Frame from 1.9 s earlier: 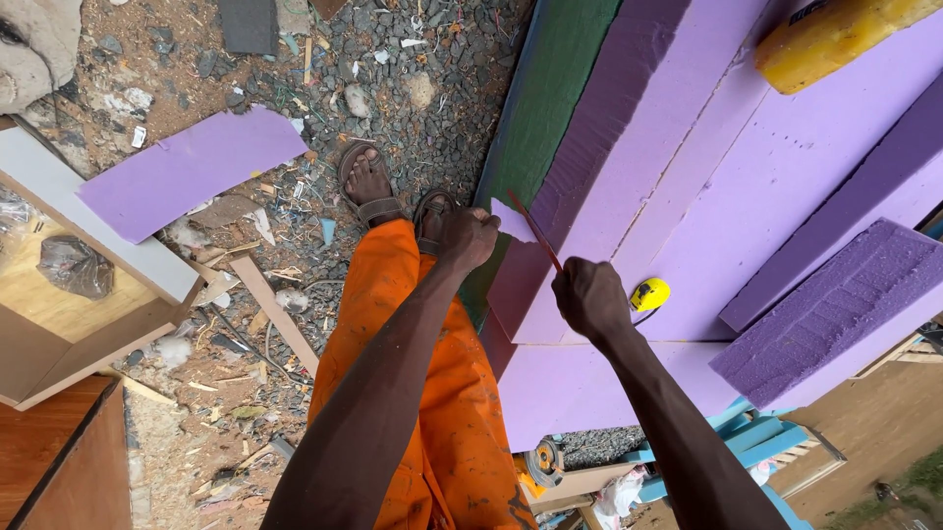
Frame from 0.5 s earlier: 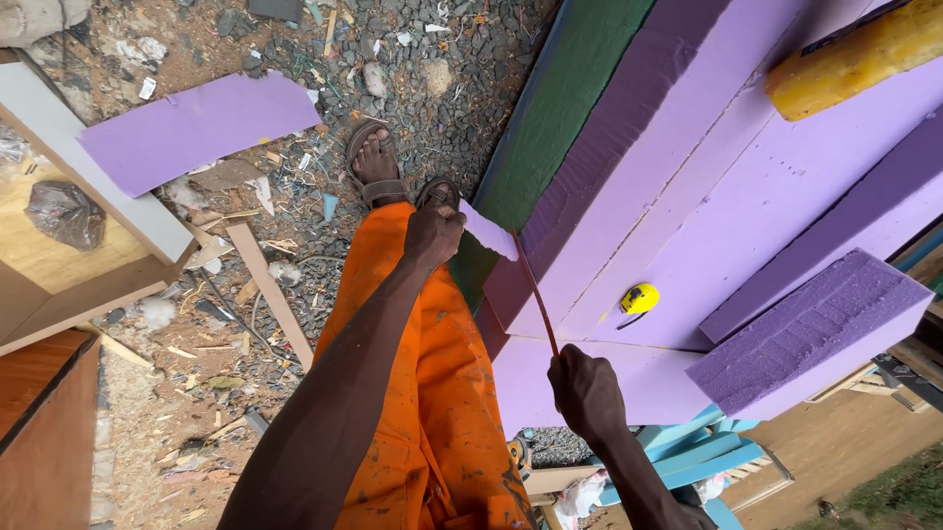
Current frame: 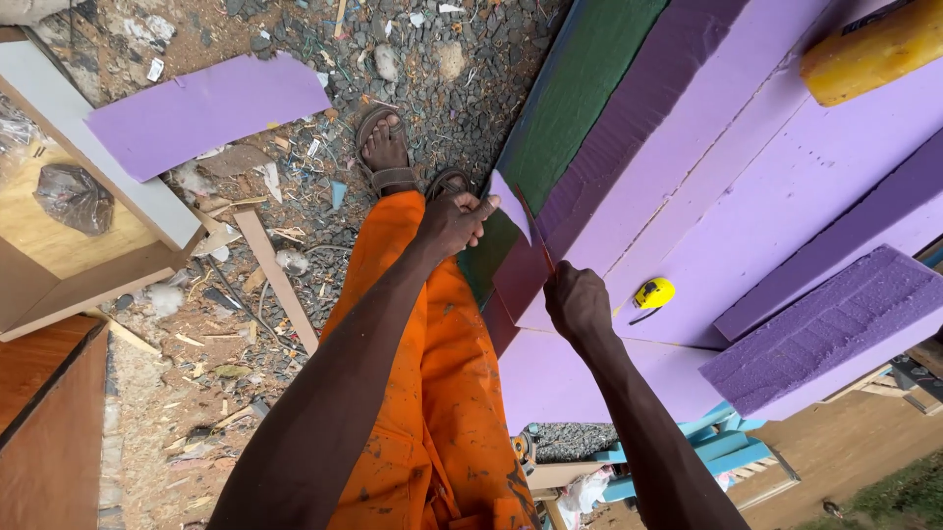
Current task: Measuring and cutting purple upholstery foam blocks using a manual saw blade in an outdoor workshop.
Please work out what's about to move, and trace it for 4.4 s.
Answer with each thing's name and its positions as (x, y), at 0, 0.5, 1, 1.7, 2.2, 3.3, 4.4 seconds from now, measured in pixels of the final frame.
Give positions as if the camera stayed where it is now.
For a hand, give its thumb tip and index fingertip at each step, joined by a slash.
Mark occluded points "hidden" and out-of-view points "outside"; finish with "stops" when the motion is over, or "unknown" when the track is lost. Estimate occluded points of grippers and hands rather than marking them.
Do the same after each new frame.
orange hacksaw blade: (539, 238) (546, 246) (543, 250) (552, 280) (547, 284) (528, 281) (516, 294)
wide purple foam offcut with a ragged edge: (511, 206) (541, 212) (553, 212) (548, 213) (549, 209) (527, 216) (506, 221)
left hand: (495, 200)/(485, 218) (526, 229)/(525, 228) (533, 231)/(530, 227) (526, 233)/(524, 228) (525, 232)/(524, 231) (508, 234)/(507, 233) (489, 243)/(489, 242)
right hand: (553, 280)/(561, 285) (570, 273)/(566, 263) (566, 278)/(558, 264) (577, 317)/(569, 298) (565, 319)/(559, 303) (544, 311)/(535, 296) (536, 331)/(531, 310)

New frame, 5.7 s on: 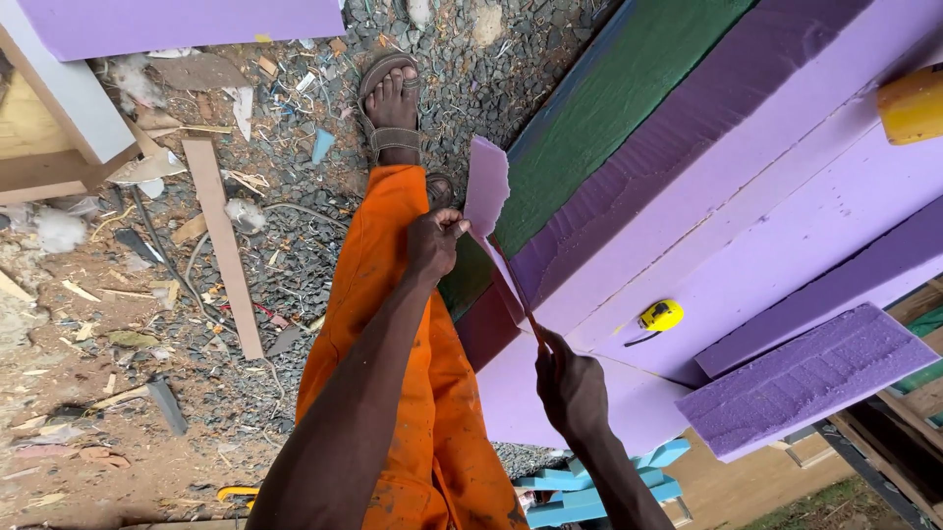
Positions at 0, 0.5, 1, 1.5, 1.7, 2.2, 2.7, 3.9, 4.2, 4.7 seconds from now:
orange hacksaw blade: (522, 299) (510, 294) (510, 322) (531, 363) (539, 365) (578, 303) (630, 233) (584, 262) (591, 252) (561, 273)
wide purple foam offcut with a ragged edge: (485, 203) (482, 204) (469, 192) (455, 92) (476, 104) stops
left hand: (468, 224)/(468, 220) (464, 222)/(463, 218) (460, 211)/(458, 211) (455, 110)/(435, 120) (509, 204)/(496, 187) (516, 262)/(507, 257) (604, 236)/(604, 233) (604, 219)/(605, 226) (604, 215)/(605, 221) (605, 207)/(601, 215)
right hand: (544, 350)/(538, 326) (526, 352)/(525, 328) (505, 401)/(511, 373) (522, 472)/(511, 452) (509, 469)/(490, 464) (526, 393)/(511, 390) (562, 322)/(554, 324) (553, 305)/(546, 311) (563, 288)/(559, 296) (529, 323)/(524, 328)

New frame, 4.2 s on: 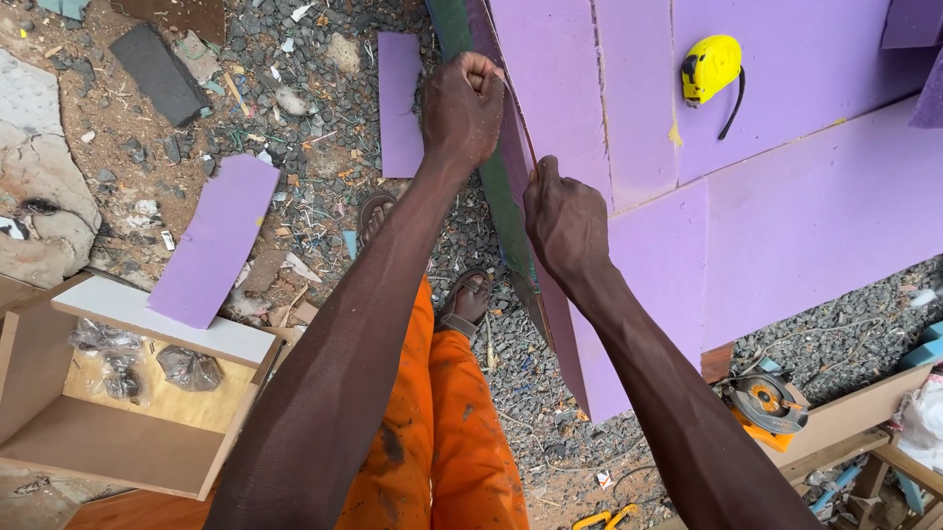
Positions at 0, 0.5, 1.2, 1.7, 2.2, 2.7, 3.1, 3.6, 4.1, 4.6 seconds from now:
orange hacksaw blade: (522, 118) (532, 162) (536, 170) (538, 182) (544, 211) (557, 244) (545, 220) (548, 240) (535, 211) (497, 290)
narrow purple foam strip: (514, 110) (511, 111) (517, 131) (518, 136) (519, 144) (517, 141) (504, 143) (500, 154) (491, 152) (366, 77)
left hand: (494, 77)/(500, 80) (485, 71)/(486, 81) (524, 162)/(522, 164) (520, 158)/(517, 160) (514, 160)/(513, 162) (510, 162)/(510, 162) (497, 163)/(498, 161) (492, 167)/(493, 169) (483, 162)/(483, 164) (384, 165)/(306, 106)
right hand: (534, 175)/(542, 184) (548, 232)/(555, 240) (548, 211)/(553, 216) (548, 228)/(556, 237) (551, 254)/(559, 260) (564, 299)/(571, 307) (555, 285)/(566, 293) (562, 346)/(572, 335) (552, 319)/(564, 297) (564, 394)/(564, 392)

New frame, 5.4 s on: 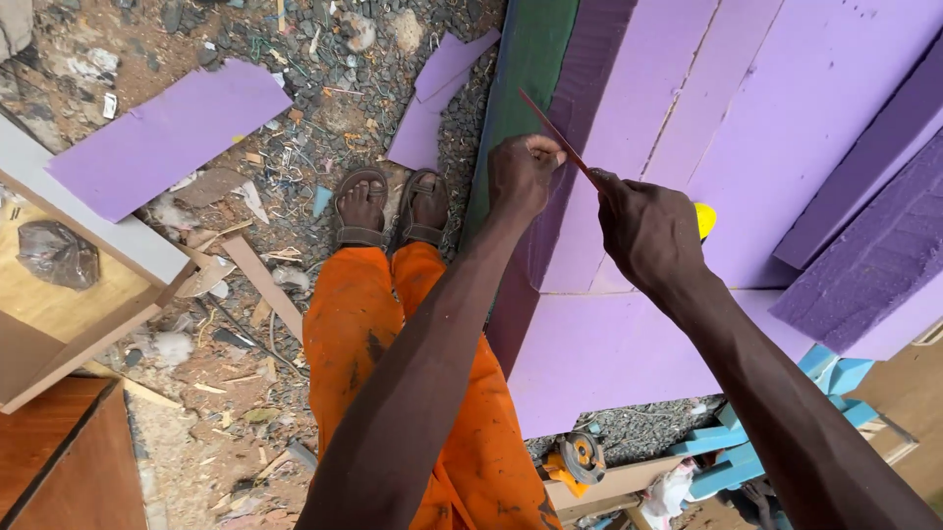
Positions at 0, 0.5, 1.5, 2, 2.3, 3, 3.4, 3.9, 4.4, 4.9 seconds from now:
orange hacksaw blade: (560, 140) (592, 177) (578, 208) (558, 203) (560, 268) (544, 157) (543, 181) (534, 251) (522, 292) (464, 60)
small thin purple foam sliver: hidden (565, 166) (553, 173) (546, 174) (545, 180) (532, 179) (533, 177) (525, 181) (480, 122) hidden
left hand: (561, 156)/(561, 152) (555, 155)/(560, 163) (537, 151)/(543, 156) (529, 152)/(537, 156) (525, 151)/(535, 150) (524, 145)/(525, 150) (523, 146)/(524, 151) (511, 148)/(517, 145) (478, 106)/(472, 90) (329, 96)/(331, 70)
right hand: (610, 194)/(592, 182) (653, 233)/(632, 219) (612, 261)/(603, 238) (575, 266)/(575, 241) (563, 335)/(574, 342) (555, 251)/(562, 258) (553, 284)/(559, 287) (532, 325)/(540, 335) (529, 377)/(536, 387) (598, 180)/(597, 173)

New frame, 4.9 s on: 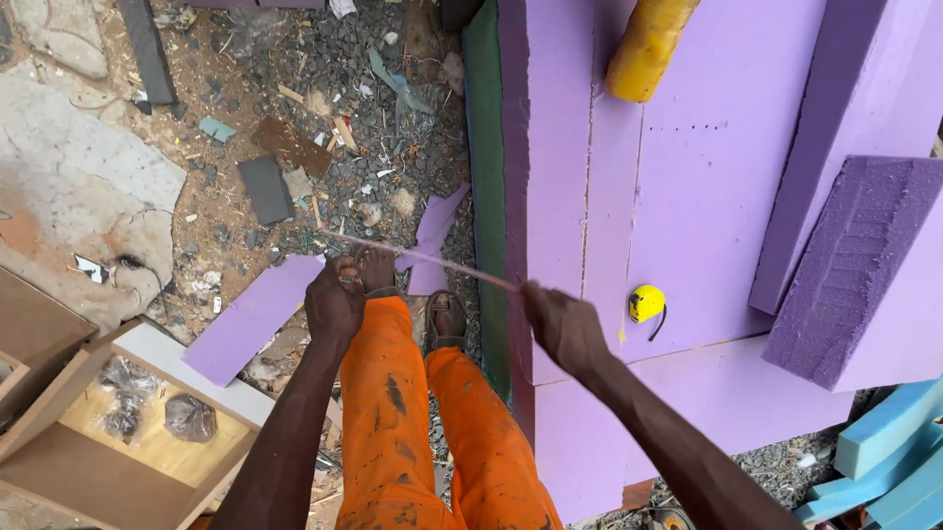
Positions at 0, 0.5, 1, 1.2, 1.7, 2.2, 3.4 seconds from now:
orange hacksaw blade: (420, 256) (435, 228) (465, 352) (430, 366) outside outside outside
left hand: (350, 283)/(349, 265) (342, 294)/(345, 293) (344, 279)/(335, 293) (367, 313)/(359, 312) (412, 434)/(398, 426) outside (586, 440)/(566, 412)
right hand: (528, 307)/(528, 301) (515, 273)/(506, 267) (469, 411)/(466, 426) (440, 449)/(442, 429) outside outside outside

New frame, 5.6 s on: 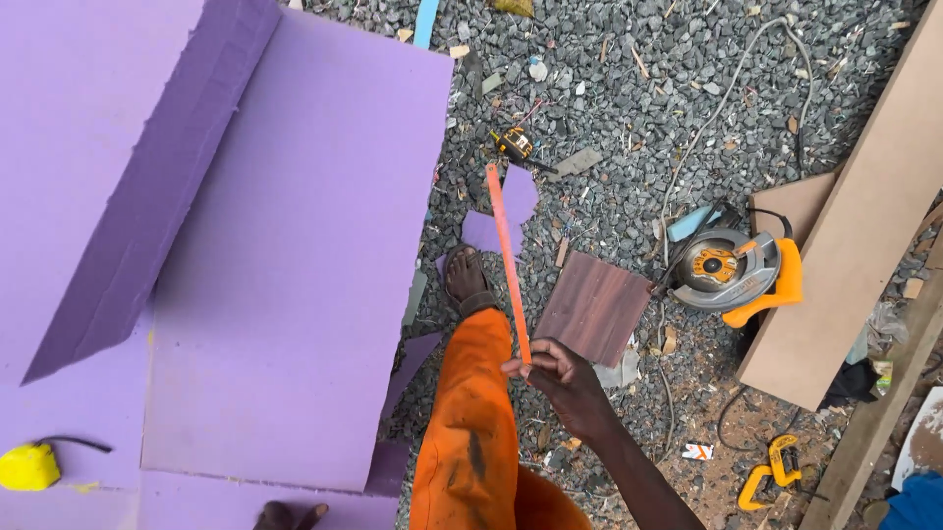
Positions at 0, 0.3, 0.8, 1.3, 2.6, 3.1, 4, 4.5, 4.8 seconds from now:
orange hacksaw blade: (508, 265) (549, 105) (501, 101) (585, 214) (276, 517) outside outside outside outside
black and orange tape measure: (513, 144) (513, 144) (517, 142) (585, 322) (287, 293) stops
left hand: (381, 399)/(352, 409) (473, 252)/(467, 252) (478, 254)/(473, 260) (427, 288)/(473, 295) outside outside outside outside outside
right hand: (518, 366)/(515, 349) (535, 179)/(525, 188) (503, 161)/(528, 150) (569, 366)/(578, 289) outside outside outside outside outside

